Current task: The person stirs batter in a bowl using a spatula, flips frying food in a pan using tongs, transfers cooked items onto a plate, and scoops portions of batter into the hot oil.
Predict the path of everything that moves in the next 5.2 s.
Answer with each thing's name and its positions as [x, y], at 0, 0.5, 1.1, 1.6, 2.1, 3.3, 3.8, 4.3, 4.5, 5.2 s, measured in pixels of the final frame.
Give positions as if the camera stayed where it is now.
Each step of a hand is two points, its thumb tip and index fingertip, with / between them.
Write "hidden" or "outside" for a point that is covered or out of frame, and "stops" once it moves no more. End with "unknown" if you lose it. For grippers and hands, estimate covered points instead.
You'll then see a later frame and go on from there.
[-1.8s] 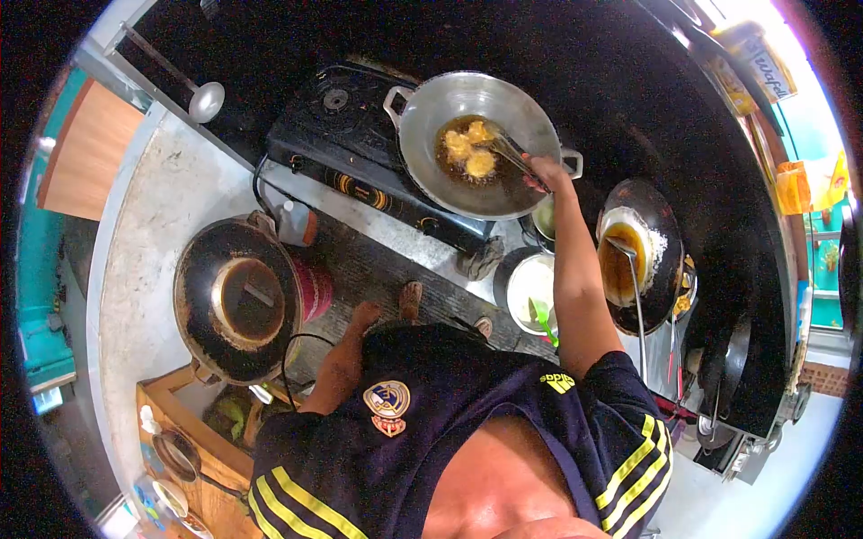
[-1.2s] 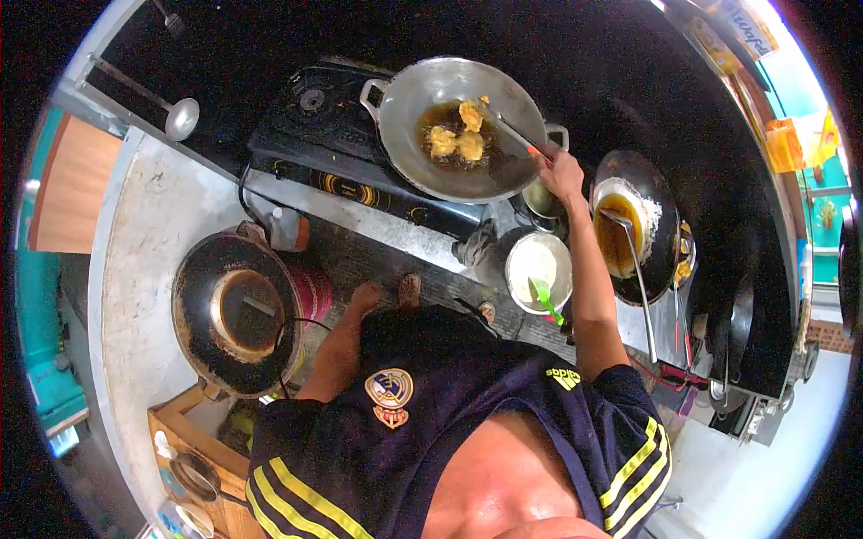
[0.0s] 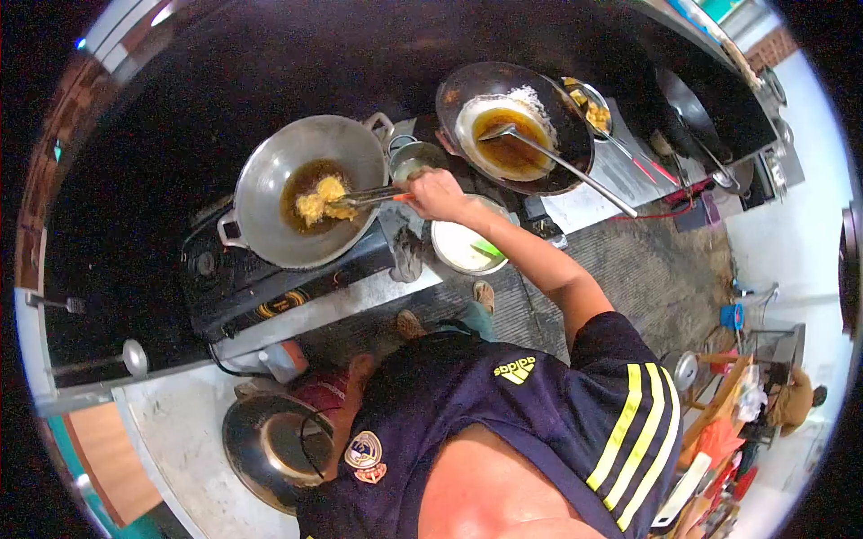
metal tongs with orange grips: [372, 197] [374, 197] [366, 198] [368, 197] [372, 197] [414, 148] [590, 102] [563, 107] [567, 116] [573, 80]
golden fritter: [340, 210] [341, 210] [335, 213] [338, 211] [341, 209] [320, 139] [562, 79] [540, 90] [540, 90] hidden
left hand: [375, 355]/[373, 353] [374, 357]/[371, 354] [371, 356]/[370, 358] [375, 356]/[372, 357] [380, 355]/[378, 353] [380, 367]/[379, 365] [408, 387]/[405, 384] [438, 388]/[436, 383] [437, 391]/[434, 388] [444, 363]/[440, 366]
right hand: [409, 201]/[406, 189] [406, 200]/[409, 190] [405, 203]/[396, 187] [409, 201]/[398, 186] [408, 200]/[405, 187] [456, 158]/[444, 171] [603, 116]/[600, 119] [576, 117]/[575, 122] [574, 113]/[573, 126] [604, 105]/[596, 101]

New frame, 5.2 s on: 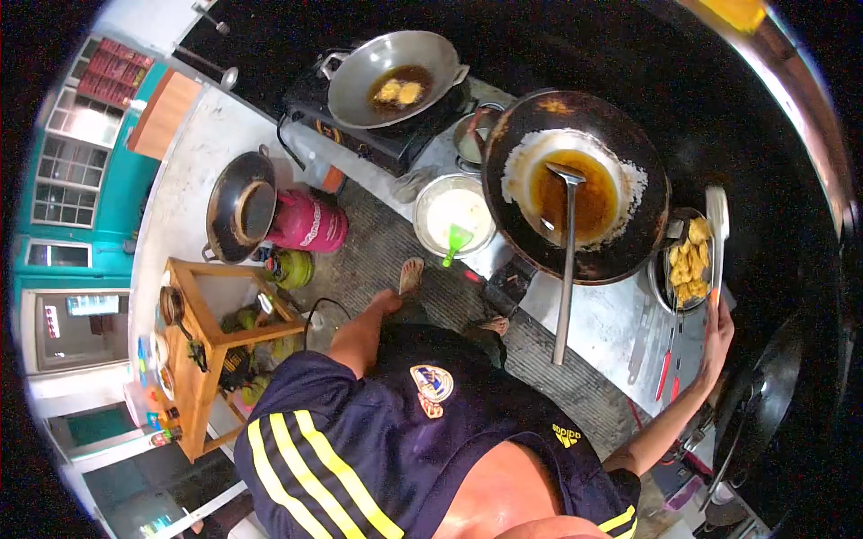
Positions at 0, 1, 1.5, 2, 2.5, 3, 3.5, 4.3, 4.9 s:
metal tongs with orange grips: [716, 249] [458, 107] [460, 105] [430, 100] [437, 84] [454, 73] [473, 78] [437, 105] [440, 80]
golden fritter: [388, 92] [388, 92] [388, 92] [388, 92] [399, 73] [428, 58] [447, 81] [429, 91] [429, 91]
left hand: [400, 301]/[397, 301] [376, 262]/[377, 263] [388, 183]/[403, 195] [401, 176]/[415, 182] [400, 177]/[414, 183] [400, 178]/[411, 183] [398, 176]/[411, 182] [395, 177]/[407, 185] [386, 184]/[397, 189]
right hand: [711, 301]/[714, 291] [479, 118]/[476, 96] [483, 114]/[481, 91] [455, 112]/[452, 91] [460, 98]/[455, 78] [479, 91]/[480, 73] [487, 94]/[498, 85] [465, 117]/[457, 96] [462, 87]/[462, 71]

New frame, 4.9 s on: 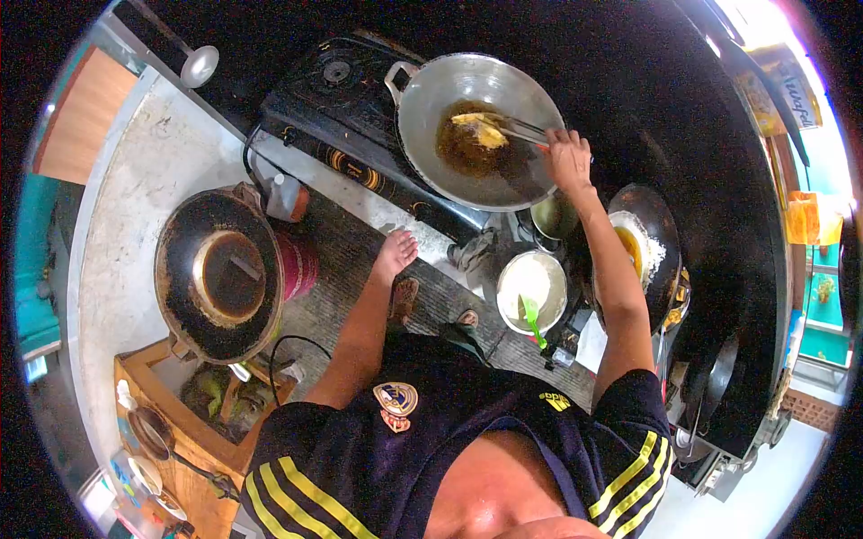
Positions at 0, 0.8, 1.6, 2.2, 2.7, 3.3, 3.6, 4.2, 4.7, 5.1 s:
metal tongs with orange grips: [516, 131] [499, 132] [509, 131] [523, 133] [538, 180] [697, 369] [629, 368] [620, 347] [613, 354] [613, 354]
left hand: [398, 228]/[409, 233] [412, 272]/[421, 283] [406, 228]/[422, 237] [407, 225]/[422, 232] [413, 268]/[417, 274] [425, 295]/[424, 299] [466, 349]/[454, 347] [488, 331]/[489, 332] [494, 302]/[496, 304] [485, 287]/[488, 293]
right hand: [546, 149]/[549, 131] [525, 149]/[528, 134] [533, 150]/[542, 140] [543, 156]/[548, 137] [549, 203]/[557, 204] [682, 384]/[675, 368] [619, 380]/[620, 378] [604, 358]/[623, 359] [529, 340]/[543, 325] [538, 322]/[539, 321]

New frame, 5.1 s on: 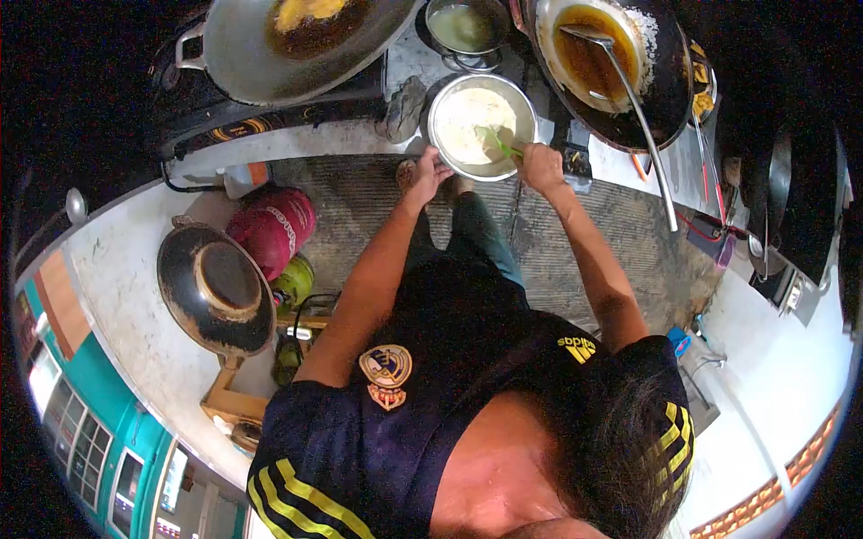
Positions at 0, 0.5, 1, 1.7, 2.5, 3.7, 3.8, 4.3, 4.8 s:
steel bowl of batter: [481, 127] [479, 127] [479, 126] [484, 129] [471, 143] [240, 124] [225, 124] [226, 106] [201, 114]
green plastic spatula: [500, 144] [459, 121] [454, 119] [493, 136] [470, 179] [295, 136] [275, 89] [305, 76] [257, 93]
left hand: [437, 145]/[447, 148] [432, 144]/[437, 144] [429, 144]/[431, 144] [436, 139]/[439, 142] [427, 154]/[436, 152] [190, 187]/[230, 149] [180, 184]/[220, 148] [182, 167]/[217, 140] [163, 184]/[194, 158]
right hand: [521, 157]/[522, 154] [484, 130]/[483, 128] [483, 128]/[477, 123] [515, 152]/[515, 150] [506, 188]/[499, 180] [334, 144]/[308, 132] [314, 100]/[295, 89] [302, 85]/[317, 78] [280, 104]/[266, 92]

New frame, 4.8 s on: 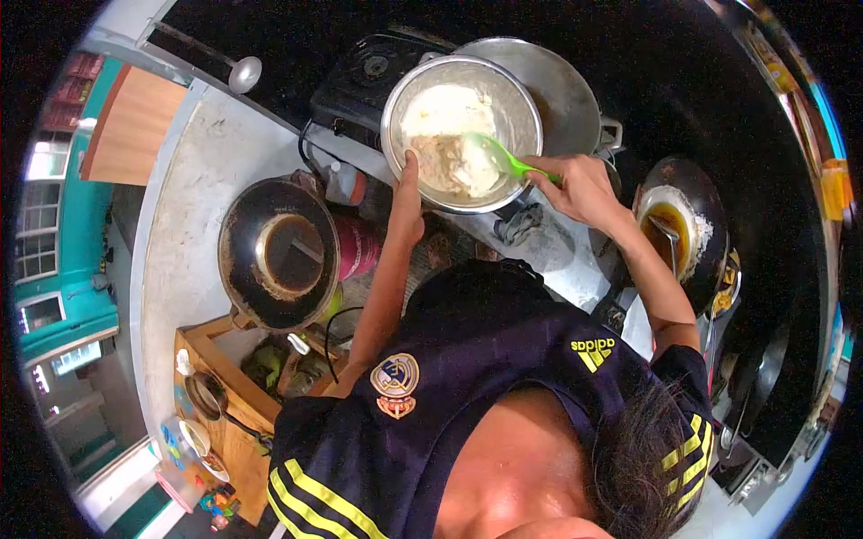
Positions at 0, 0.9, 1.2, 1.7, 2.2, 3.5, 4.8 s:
steel bowl of batter: [461, 135] [470, 128] [467, 129] [469, 129] [459, 125] [452, 132] [441, 119]
green plastic spatula: [502, 156] [501, 155] [505, 160] [531, 134] [506, 164] [508, 158] [506, 144]
left hand: [406, 148]/[411, 150] [418, 146]/[420, 142] [420, 150]/[424, 146] [424, 150]/[422, 144] [425, 152]/[401, 144] [415, 163]/[421, 160] [408, 148]/[412, 144]
right hand: [535, 181]/[526, 167] [540, 172]/[531, 158] [550, 173]/[542, 162] [558, 130]/[561, 126] [521, 169]/[523, 168] [525, 162]/[529, 169] [521, 147]/[525, 153]

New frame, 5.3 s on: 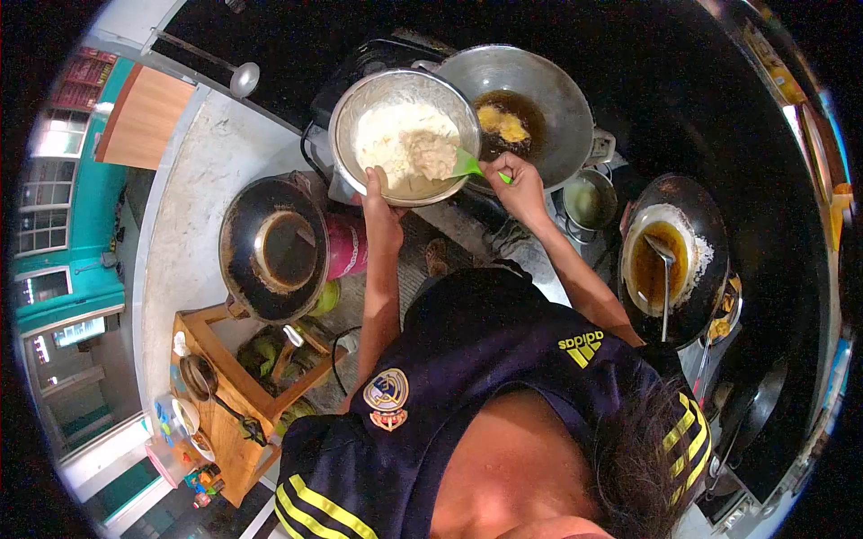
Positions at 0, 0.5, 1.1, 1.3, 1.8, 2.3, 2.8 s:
steel bowl of batter: [405, 137] [399, 138] [364, 147] [341, 162] [331, 165] [329, 161] [340, 157]
green plastic spatula: [467, 164] [468, 153] [513, 135] [508, 156] [497, 161] [502, 163] [521, 147]
left hand: [367, 169]/[377, 162] [363, 170]/[377, 163] [335, 182]/[350, 175] [317, 198]/[331, 190] [307, 208]/[326, 196] [305, 203]/[323, 191] [314, 199]/[333, 188]
right hand: [481, 168]/[490, 173] [483, 157]/[489, 164] [524, 143]/[530, 146] [519, 160]/[527, 155] [518, 170]/[519, 163] [521, 171]/[521, 162] [536, 147]/[542, 149]

